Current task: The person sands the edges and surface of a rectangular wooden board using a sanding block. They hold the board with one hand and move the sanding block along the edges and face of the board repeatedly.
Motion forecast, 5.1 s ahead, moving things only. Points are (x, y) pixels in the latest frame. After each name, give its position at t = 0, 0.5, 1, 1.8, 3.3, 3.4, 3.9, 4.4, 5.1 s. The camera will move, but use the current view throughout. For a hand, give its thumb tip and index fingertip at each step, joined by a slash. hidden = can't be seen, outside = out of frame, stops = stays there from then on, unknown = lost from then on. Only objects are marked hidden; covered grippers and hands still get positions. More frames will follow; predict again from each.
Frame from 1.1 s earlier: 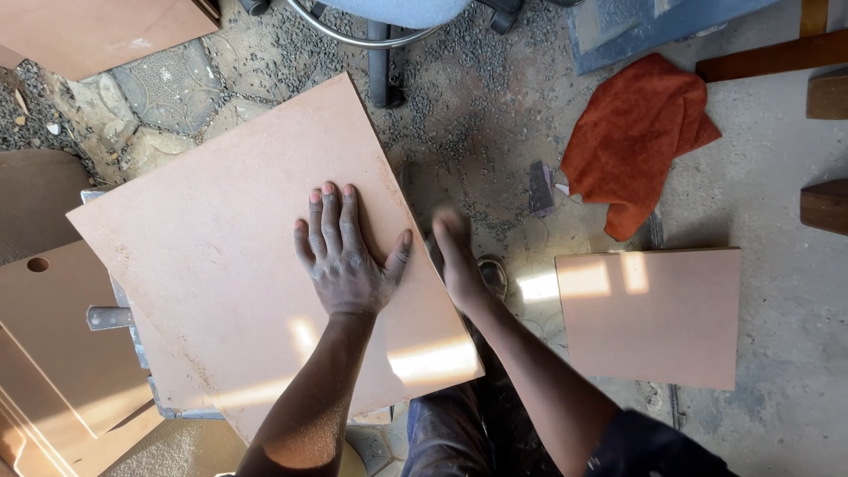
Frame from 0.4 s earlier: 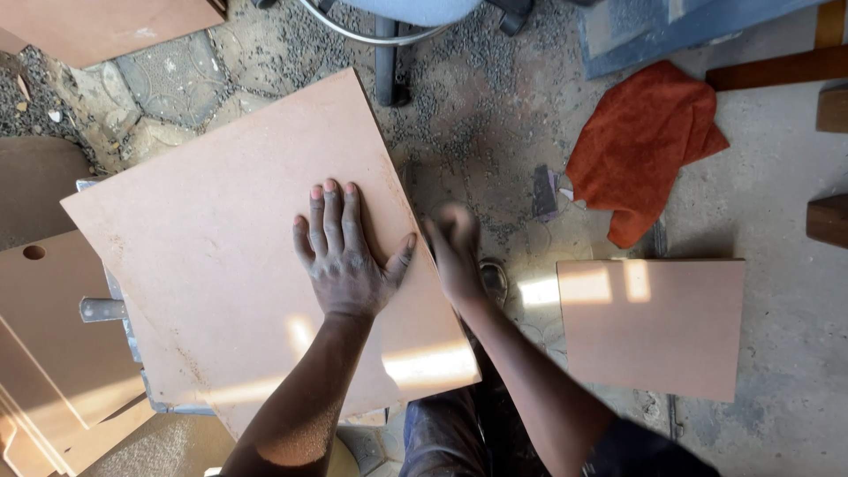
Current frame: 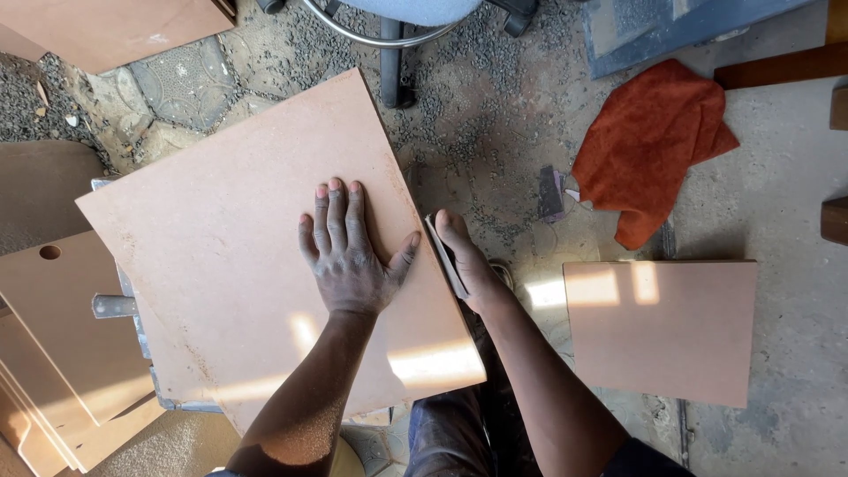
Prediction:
sanding block: (445, 254) (454, 286) (453, 260) (474, 296) (449, 233) (438, 212) (439, 212) (439, 228) (430, 218)
right hand: (434, 212)/(430, 222) (443, 255)/(447, 237) (435, 255)/(453, 217) (464, 303)/(480, 252) (424, 230)/(455, 193) (413, 210)/(444, 178) (409, 207)/(440, 173) (424, 209)/(444, 191) (415, 235)/(419, 235)

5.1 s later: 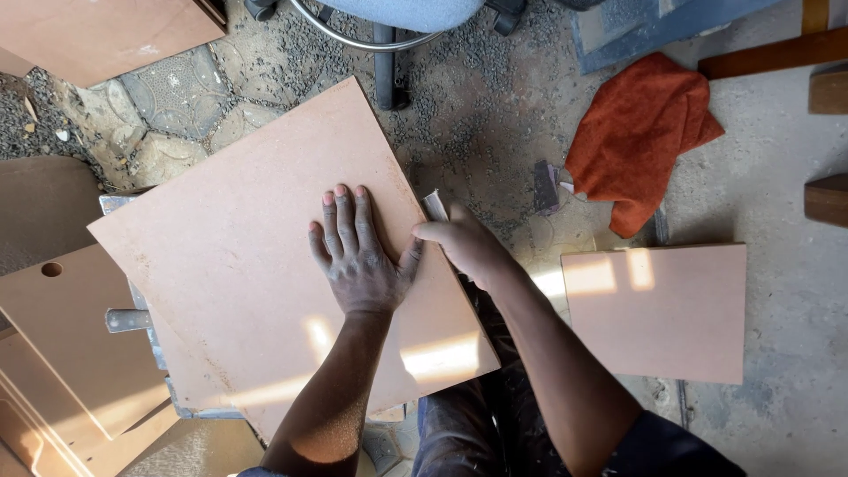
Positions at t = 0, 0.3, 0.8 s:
sanding block: (440, 219) (489, 300) (481, 284)
right hand: (427, 235)/(430, 235) (455, 252)/(464, 263) (433, 232)/(438, 248)

